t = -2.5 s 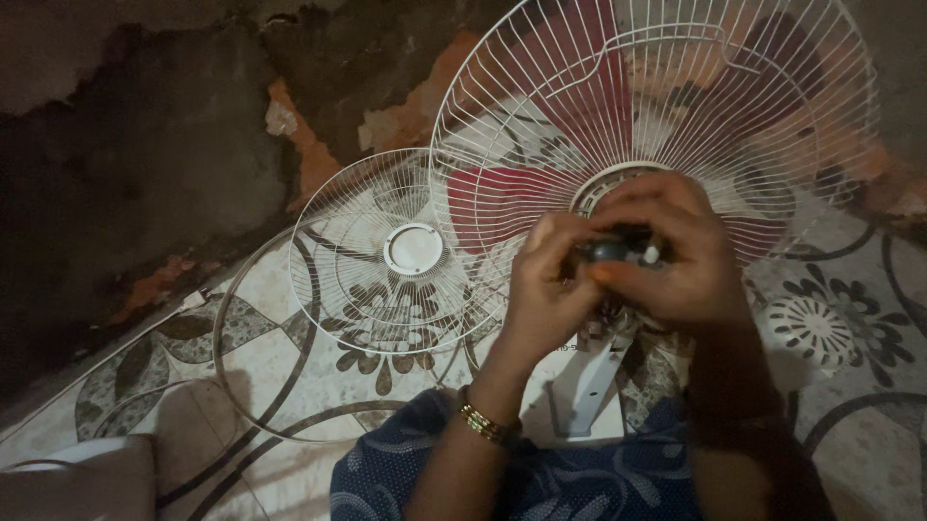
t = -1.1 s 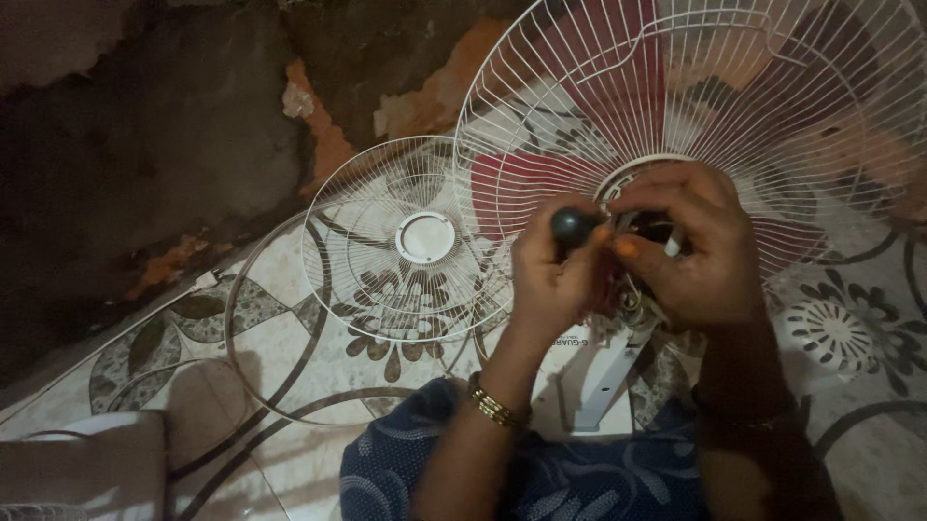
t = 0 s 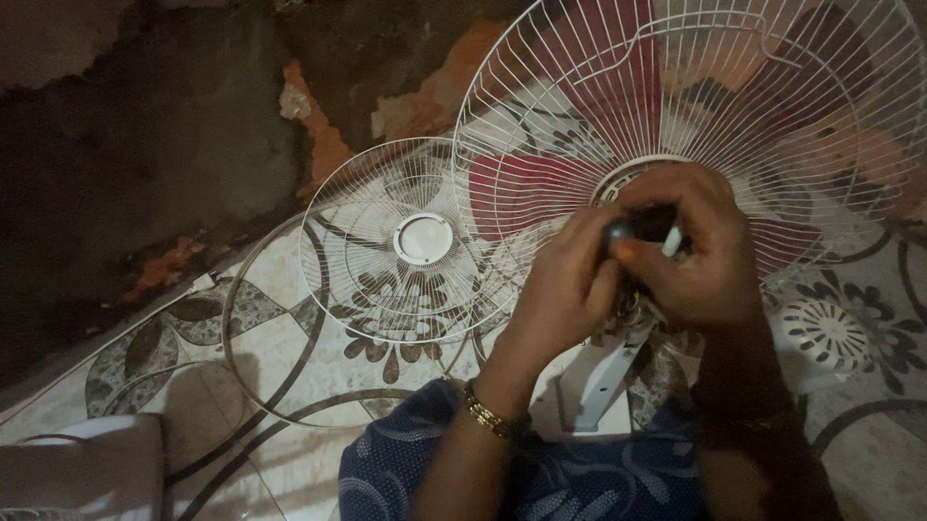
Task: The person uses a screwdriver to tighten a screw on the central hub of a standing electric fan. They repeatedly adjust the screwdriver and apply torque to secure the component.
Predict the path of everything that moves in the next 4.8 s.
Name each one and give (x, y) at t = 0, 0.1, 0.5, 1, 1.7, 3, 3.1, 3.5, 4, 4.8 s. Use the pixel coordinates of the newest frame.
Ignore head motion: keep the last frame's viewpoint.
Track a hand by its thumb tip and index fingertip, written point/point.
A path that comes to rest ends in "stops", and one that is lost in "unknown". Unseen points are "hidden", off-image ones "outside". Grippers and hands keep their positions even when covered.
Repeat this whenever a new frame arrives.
green-handled screwdriver: (618, 236) (637, 241) (629, 219) (642, 234) (641, 239) (630, 215) (630, 223) (637, 225) (637, 227) (562, 200)
left hand: (610, 262)/(630, 215) (609, 272)/(634, 211) (611, 256)/(627, 199) (614, 250)/(619, 212) (622, 254)/(615, 221) (603, 245)/(610, 207) (596, 241)/(605, 208) (607, 254)/(621, 213) (612, 255)/(620, 212) (577, 217)/(564, 195)
right hand: (609, 240)/(629, 198) (598, 268)/(629, 205) (609, 239)/(651, 201) (617, 256)/(635, 209) (602, 266)/(622, 211) (612, 239)/(615, 197) (599, 247)/(616, 202) (607, 245)/(621, 195) (603, 246)/(619, 199) (593, 243)/(617, 194)

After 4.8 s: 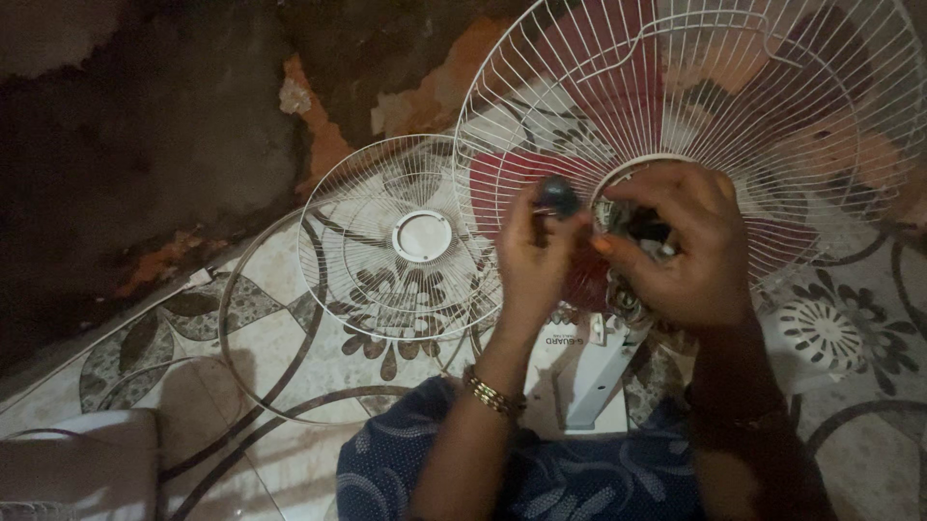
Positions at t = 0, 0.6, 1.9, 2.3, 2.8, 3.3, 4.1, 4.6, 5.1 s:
green-handled screwdriver: (561, 200) (536, 206) (555, 208) (552, 208) (544, 210) (551, 218) (541, 209) (544, 218) (567, 213)
left hand: (575, 217)/(563, 194) (560, 210)/(543, 202) (585, 212)/(564, 200) (580, 210)/(556, 204) (576, 209)/(552, 199) (580, 212)/(557, 196) (570, 204)/(545, 195) (583, 209)/(558, 198) (588, 221)/(572, 199)
right hand: (591, 241)/(615, 194) (596, 243)/(621, 195) (642, 208)/(619, 190) (635, 208)/(620, 194) (630, 208)/(619, 191) (635, 213)/(616, 193) (638, 210)/(620, 197) (630, 210)/(618, 193) (628, 208)/(620, 194)

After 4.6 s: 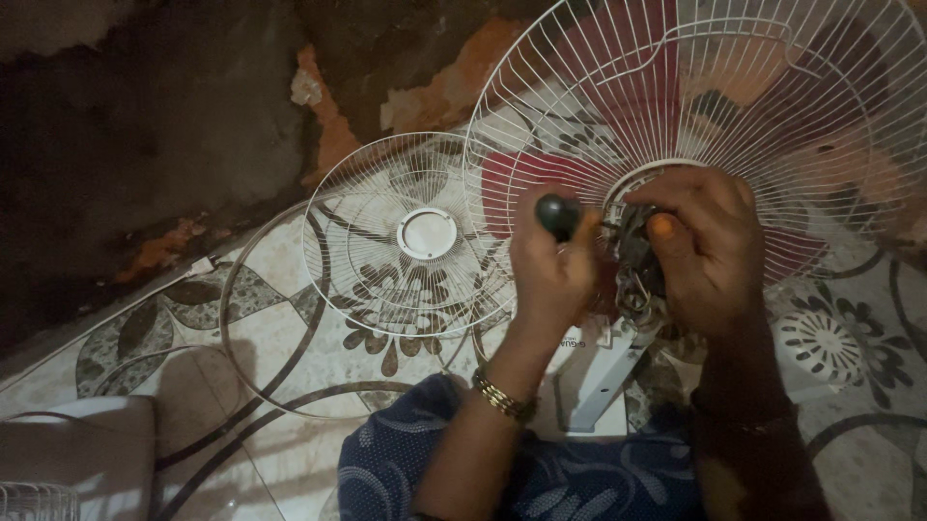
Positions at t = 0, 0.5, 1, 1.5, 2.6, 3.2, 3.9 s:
green-handled screwdriver: (561, 217) (584, 213) (653, 227) (635, 224) (710, 292) (787, 306) (853, 318)
left hand: (600, 210)/(575, 198) (605, 221)/(590, 198) (622, 259)/(633, 201) (607, 233)/(623, 195) (657, 296)/(661, 255) (709, 397)/(730, 396) (699, 307)/(712, 288)
right hand: (651, 211)/(637, 194) (649, 210)/(640, 196) (616, 246)/(640, 200) (654, 218)/(646, 195) (651, 303)/(666, 229) (800, 317)/(800, 272) (845, 325)/(842, 301)

